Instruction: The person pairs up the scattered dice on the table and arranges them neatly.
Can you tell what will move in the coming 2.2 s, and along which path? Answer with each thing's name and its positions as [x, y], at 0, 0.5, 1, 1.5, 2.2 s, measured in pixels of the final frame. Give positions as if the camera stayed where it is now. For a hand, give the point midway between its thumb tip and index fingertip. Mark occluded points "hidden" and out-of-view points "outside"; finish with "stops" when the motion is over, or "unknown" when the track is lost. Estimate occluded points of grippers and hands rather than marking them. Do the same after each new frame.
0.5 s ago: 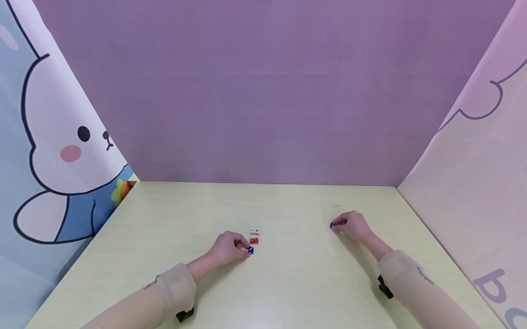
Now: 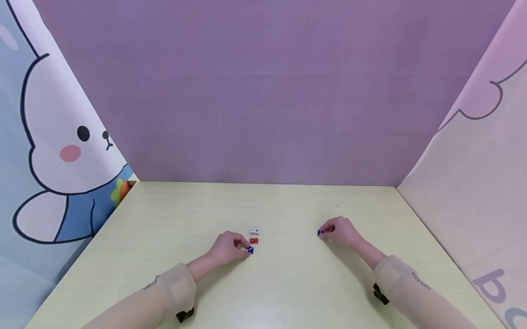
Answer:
small blue die: [319, 234] [305, 243] [288, 253] [269, 253] [256, 249]
right hand: [319, 235] [304, 246] [288, 256] [268, 256] [256, 253]

